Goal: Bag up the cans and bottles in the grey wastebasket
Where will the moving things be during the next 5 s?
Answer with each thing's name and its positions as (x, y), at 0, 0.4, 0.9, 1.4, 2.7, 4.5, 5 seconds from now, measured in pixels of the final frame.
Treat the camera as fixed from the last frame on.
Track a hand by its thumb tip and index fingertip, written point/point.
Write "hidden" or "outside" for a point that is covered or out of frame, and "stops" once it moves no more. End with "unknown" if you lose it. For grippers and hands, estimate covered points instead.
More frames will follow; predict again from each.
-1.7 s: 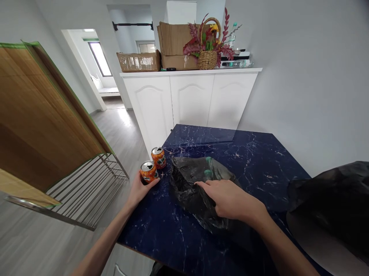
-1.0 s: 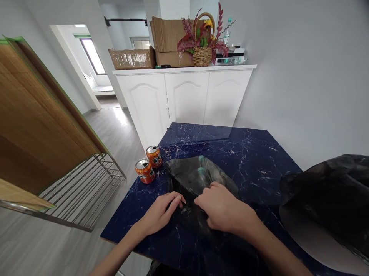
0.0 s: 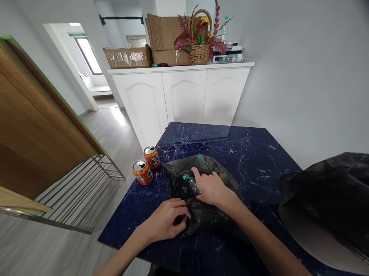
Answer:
clear plastic bottle with teal cap: (191, 186) (182, 191) (156, 194) (124, 189) (127, 180) stops
left hand: (183, 220)/(189, 224) (179, 203)/(175, 187) (151, 189)/(151, 177) (130, 182)/(121, 176) (191, 216)/(196, 204) unknown
right hand: (199, 198)/(192, 169) (188, 207)/(175, 169) (186, 216)/(171, 172) (210, 201)/(202, 194) (214, 188)/(205, 167) (210, 197)/(196, 176) (211, 197)/(196, 178)

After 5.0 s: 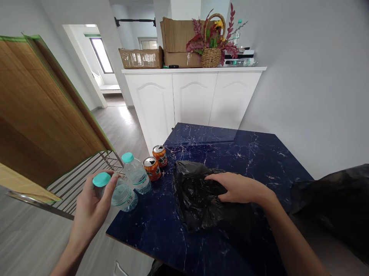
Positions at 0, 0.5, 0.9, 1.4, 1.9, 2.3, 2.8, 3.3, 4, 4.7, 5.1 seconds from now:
black plastic bag: (208, 199) (208, 199) (208, 198) (209, 206) (210, 237) (203, 234) (207, 231) (211, 227) (217, 224) (218, 220) (215, 215)
clear plastic bottle with teal cap and white label: (119, 193) (123, 189) (127, 187) stops
left hand: (117, 176)/(113, 173) (121, 170)/(117, 169) (124, 171)/(116, 164) (186, 220)/(194, 207) (182, 219)/(186, 192) (171, 229)/(182, 206) (180, 229)/(190, 209) (179, 216)/(189, 197) (185, 208)/(197, 203) (199, 200)/(202, 201) (187, 188)/(189, 187)
right hand: (219, 198)/(204, 179) (217, 197)/(204, 179) (218, 197)/(204, 179) (223, 246)/(206, 222) outside/(259, 271) (221, 226)/(214, 204) (229, 210)/(234, 210) (249, 201)/(251, 188) (254, 190)/(252, 184) (248, 192)/(244, 188) (257, 187)/(252, 181)

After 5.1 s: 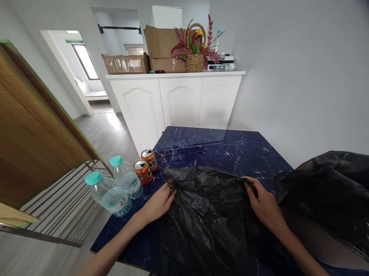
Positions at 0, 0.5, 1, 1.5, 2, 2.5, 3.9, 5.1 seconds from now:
black plastic bag: (208, 216) (200, 207) (209, 206) (201, 207) (201, 209) (197, 212) (199, 203) (196, 222)
left hand: (178, 191)/(181, 190) (160, 173)/(165, 175) (192, 226)/(202, 203) (163, 235)/(175, 228) (191, 200)/(192, 182) outside/(180, 244) (190, 195)/(190, 180) (209, 273)/(220, 243)
right hand: (245, 184)/(241, 179) (238, 192)/(240, 181) (252, 182)/(242, 180) (239, 191)/(244, 182) (213, 202)/(213, 184) (215, 203)/(214, 184) (218, 201)/(214, 186) (222, 234)/(209, 217)

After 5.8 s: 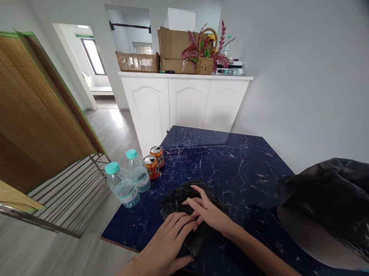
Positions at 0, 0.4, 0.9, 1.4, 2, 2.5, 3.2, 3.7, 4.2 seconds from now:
black plastic bag: (193, 215) (193, 216) (191, 211) (185, 209) (183, 207) (197, 199) (245, 178) (259, 174) (270, 176)
left hand: (191, 258)/(201, 226) (180, 225)/(179, 233) (184, 227)/(196, 208) (180, 216)/(187, 197) (170, 214)/(174, 194) (166, 212)/(165, 189) (166, 210)/(167, 190) stops
right hand: (188, 198)/(191, 186) (210, 241)/(199, 221) (191, 197)/(192, 206) (189, 207)/(185, 190) (197, 201)/(198, 195) (210, 189)/(213, 183) (235, 174)/(241, 164) (240, 172)/(245, 168) (250, 172)/(256, 169)

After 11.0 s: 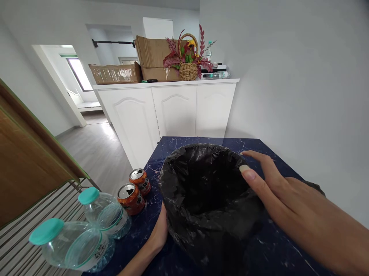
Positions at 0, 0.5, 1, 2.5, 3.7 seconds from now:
clear plastic bottle with teal cap and white label: (78, 247) (78, 247) (78, 247) (152, 191) (186, 205)
grey wastebasket with black liner: (212, 203) (224, 198) (219, 207) (205, 203) (205, 203)

